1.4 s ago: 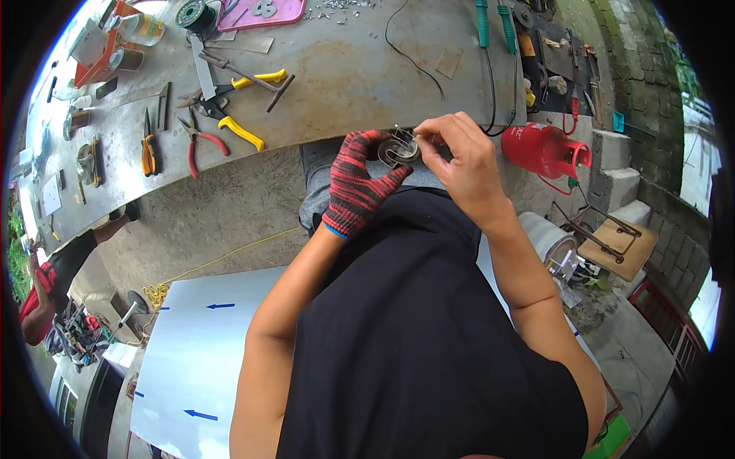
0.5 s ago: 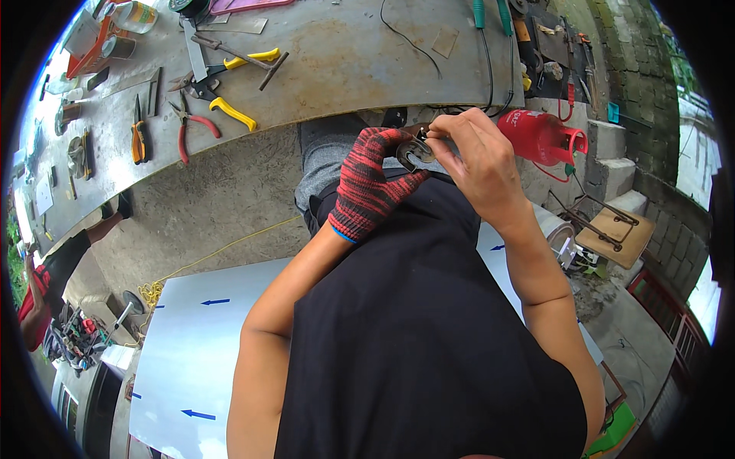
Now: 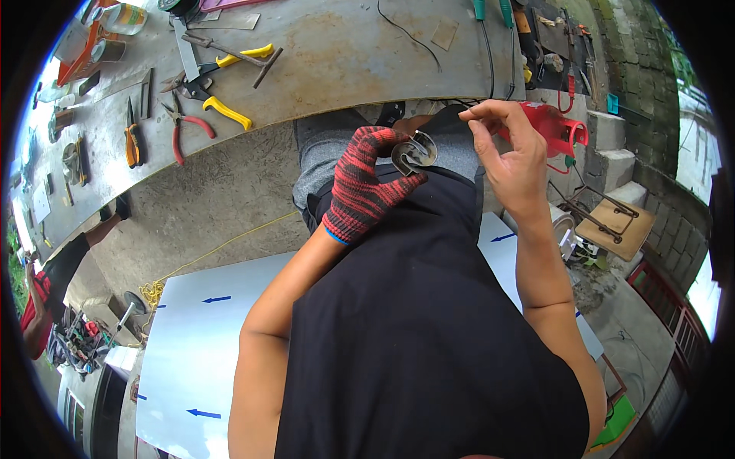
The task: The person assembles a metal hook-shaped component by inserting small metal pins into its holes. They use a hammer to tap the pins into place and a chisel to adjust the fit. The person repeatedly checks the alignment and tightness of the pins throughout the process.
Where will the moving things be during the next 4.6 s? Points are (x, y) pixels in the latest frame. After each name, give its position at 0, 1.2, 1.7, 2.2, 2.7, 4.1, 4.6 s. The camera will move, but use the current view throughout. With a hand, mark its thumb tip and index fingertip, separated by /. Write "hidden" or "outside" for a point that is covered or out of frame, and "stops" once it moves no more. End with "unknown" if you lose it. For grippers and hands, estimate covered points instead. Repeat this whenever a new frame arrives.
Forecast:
curved hook-shaped metal component: (415, 154) (373, 152) (339, 117) (330, 82) (355, 109) (340, 97) (330, 97)
left hand: (420, 180)/(402, 137) (376, 178)/(366, 136) (344, 130)/(328, 104) (334, 95)/(323, 69) (356, 138)/(347, 91) (346, 126)/(322, 80) (334, 116)/(319, 86)
right hand: (476, 124)/(477, 112) (453, 151)/(451, 142) (428, 148)/(426, 142) (436, 145)/(437, 139) (442, 141)/(441, 133) unknown

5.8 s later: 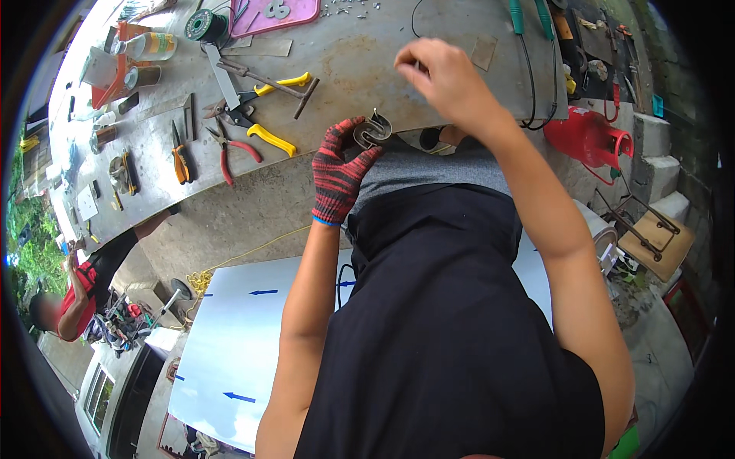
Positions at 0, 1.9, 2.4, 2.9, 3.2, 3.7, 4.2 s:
curved hook-shaped metal component: (372, 131) (397, 183) (395, 177) (396, 174) (399, 168) (394, 111) (380, 113)
left hand: (379, 152)/(360, 119) (400, 205)/(385, 165) (394, 193)/(387, 167) (399, 198)/(380, 156) (400, 192)/(382, 150) (397, 129)/(379, 98) (384, 132)/(363, 98)
right hand: (402, 68)/(405, 64) (471, 165)/(466, 157) (474, 170)/(469, 161) (479, 169)/(474, 163) (481, 165)/(477, 158) (530, 59)/(530, 53) outside

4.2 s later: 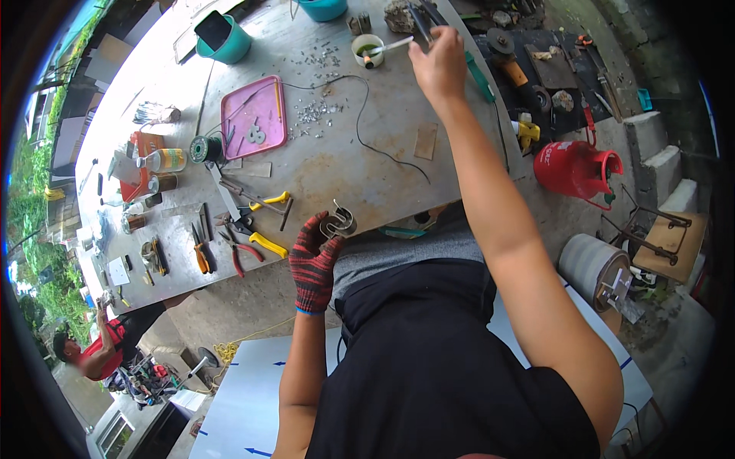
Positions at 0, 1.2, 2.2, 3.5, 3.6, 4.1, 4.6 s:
curved hook-shaped metal component: (338, 224) (321, 247) (312, 260) (305, 268) (303, 268) (304, 264) (304, 256)
small orange-and-black handled tool: (367, 59) (398, 51) (381, 89) (297, 149) (300, 143) (304, 149) (305, 155)
left hand: (341, 240)/(324, 213) (326, 263)/(311, 238) (319, 277)/(301, 252) (313, 282)/(296, 261) (311, 283)/(295, 262) (311, 279)/(295, 258) (310, 270)/(294, 249)
right hand: (401, 52)/(426, 32) (413, 50)/(412, 45) (416, 86)/(408, 82) (315, 142)/(324, 138) (316, 140)/(325, 135) (325, 143)/(331, 134) (398, 45)/(411, 49)

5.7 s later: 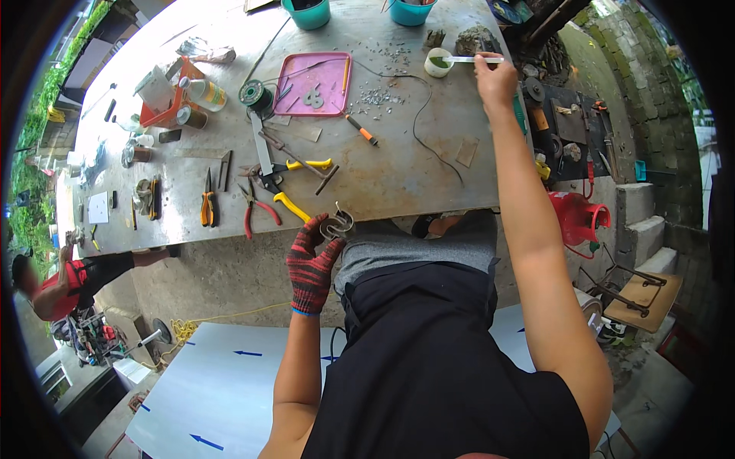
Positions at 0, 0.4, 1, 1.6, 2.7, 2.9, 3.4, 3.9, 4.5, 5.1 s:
curved hook-shaped metal component: (336, 225) (349, 225) (358, 236) (358, 237) (365, 227) (363, 227) (352, 224) (363, 197) (378, 199) (378, 210)
flat metal-handled brush: (470, 59) (442, 177) (414, 245) (410, 247) (460, 209) (503, 94) (457, 62) (478, 75) (470, 199) (459, 210)
left hand: (342, 242)/(326, 216) (353, 245)/(334, 213) (365, 258)/(339, 224) (365, 258)/(340, 224) (368, 247)/(345, 214) (364, 248)/(345, 215) (358, 241)/(337, 213) (368, 214)/(349, 185) (381, 218)/(359, 184) (382, 231)/(361, 194)
right hand: (476, 56)/(478, 56) (469, 166)/(464, 158) (420, 247)/(421, 240) (415, 252)/(412, 245) (468, 207)/(472, 195) (509, 95)/(510, 92) (460, 58)/(460, 59) (491, 75)/(488, 75) (465, 204)/(470, 193) (448, 218)/(455, 209)

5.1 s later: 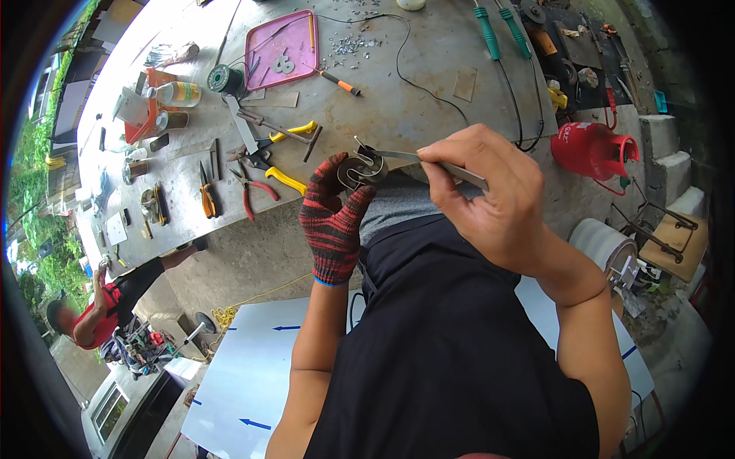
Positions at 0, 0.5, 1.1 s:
flat metal-handled brush: (423, 161) (405, 171) (505, 105)
right hand: (435, 167)/(436, 155) (425, 184)/(423, 171) (520, 111)/(519, 92)

